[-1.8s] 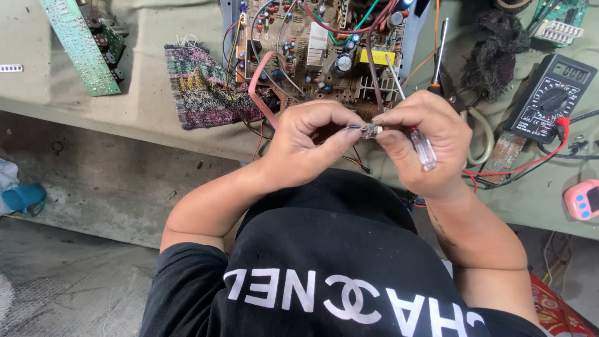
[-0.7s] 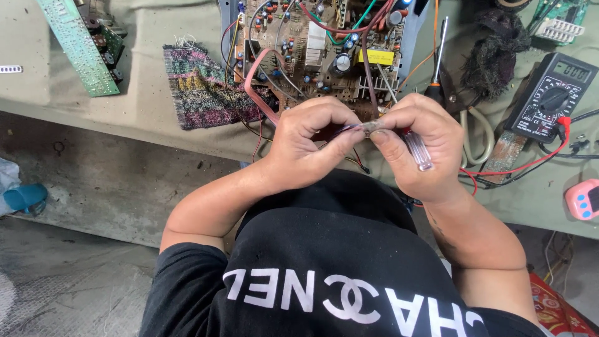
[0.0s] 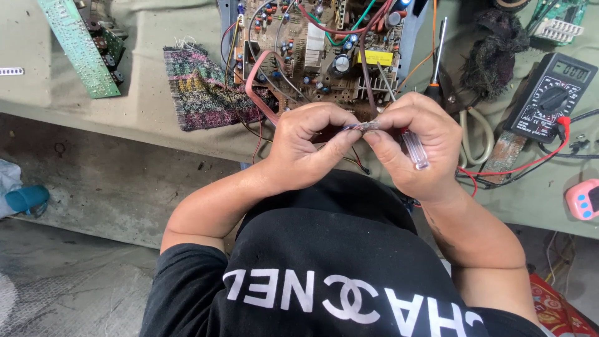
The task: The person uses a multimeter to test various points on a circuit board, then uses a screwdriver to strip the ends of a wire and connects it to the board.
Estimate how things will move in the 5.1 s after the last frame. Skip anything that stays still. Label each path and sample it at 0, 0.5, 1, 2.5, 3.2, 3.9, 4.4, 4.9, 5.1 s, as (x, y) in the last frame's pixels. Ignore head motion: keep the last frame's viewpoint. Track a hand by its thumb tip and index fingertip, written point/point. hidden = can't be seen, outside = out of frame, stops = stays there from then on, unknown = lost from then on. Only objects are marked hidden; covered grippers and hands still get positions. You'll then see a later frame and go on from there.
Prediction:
pink ribbon cable: (255, 96) (255, 97) (257, 98) (243, 95) (167, 93) (207, 59) (214, 56) (229, 55) (229, 55)
small screwdriver with clear and red handle: (407, 132) (405, 127) (407, 130) (463, 124) (403, 121) (420, 89) (429, 80) stops
scissors with beige handles: (465, 123) (465, 123) (465, 123) (465, 123) (465, 123) (465, 123) (465, 123) (448, 121) (448, 123)
left hand: (358, 125)/(360, 130) (360, 128)/(363, 127) (364, 135)/(369, 131) (316, 102)/(324, 96) (135, 45)/(135, 40) (280, 77)/(287, 72) (276, 74)/(283, 76) (288, 82)/(291, 83) (289, 81)/(292, 76)
right hand: (365, 131)/(373, 127) (363, 136)/(374, 123) (363, 128)/(370, 122) (489, 96)/(488, 95) (451, 109)/(440, 88) (435, 102)/(439, 99) (429, 126)/(446, 114) (443, 137)/(470, 118) (446, 148)/(469, 124)

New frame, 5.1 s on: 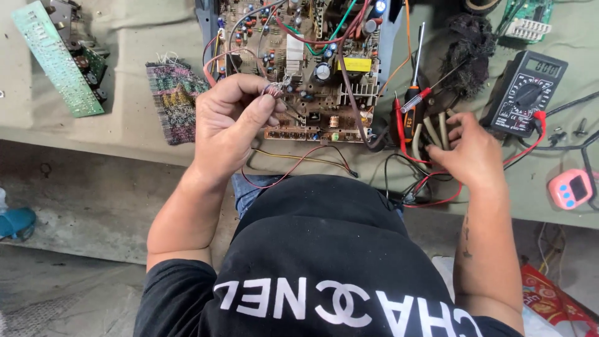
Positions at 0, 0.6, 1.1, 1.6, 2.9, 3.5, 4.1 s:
pink ribbon cable: (210, 76) (198, 80) (201, 81) (200, 83) (228, 102) stops
scissors with beige handles: (431, 124) (431, 132) (433, 133) (450, 134) (447, 150) stops
left hand: (271, 97)/(274, 92) (263, 89)/(276, 79) (275, 93)/(283, 80) (271, 91)/(282, 77) (332, 136)/(338, 135) (335, 141)/(341, 133) (341, 145)/(343, 136)
right hand: (431, 150)/(451, 125) (448, 150)/(449, 134) (432, 149)/(440, 145) (449, 150)/(464, 139) (389, 113)/(394, 115) (369, 130)/(375, 122) (355, 131)/(358, 131)

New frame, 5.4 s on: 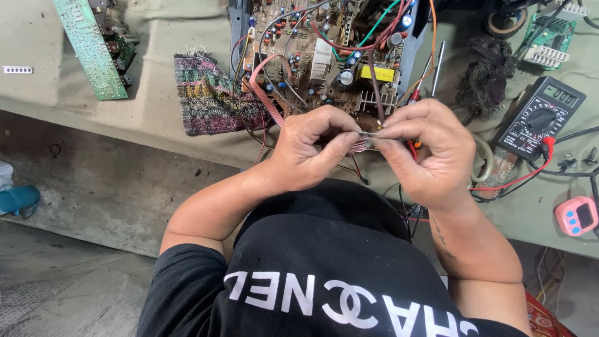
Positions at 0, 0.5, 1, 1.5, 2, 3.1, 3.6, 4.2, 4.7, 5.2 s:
right hand: (380, 136)/(386, 136) (366, 139)/(374, 136) (351, 153)/(367, 123) (419, 112)/(422, 121) (362, 139)/(367, 137) (361, 140)/(370, 138) (362, 134)/(368, 127) (380, 127)/(385, 126) (372, 137)/(376, 135) (370, 135)/(376, 132)

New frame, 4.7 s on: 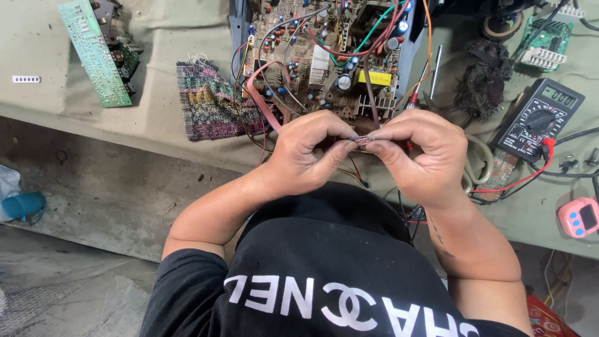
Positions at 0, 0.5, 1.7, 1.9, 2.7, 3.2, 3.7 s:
pink ribbon cable: (259, 100) (262, 98) (255, 98) (261, 92) (226, 60) (223, 74) (235, 93)
left hand: (354, 143)/(353, 138) (356, 137)/(360, 136) (236, 89)/(233, 87) (245, 85)/(243, 84) (240, 91)/(242, 79) (285, 103)/(292, 95) (330, 149)/(334, 139)
right hand: (368, 140)/(372, 139) (367, 138)/(373, 136) (585, 232)/outside (561, 232)/(596, 239) (546, 232)/(570, 236) (567, 172)/(581, 162) (351, 151)/(355, 146)

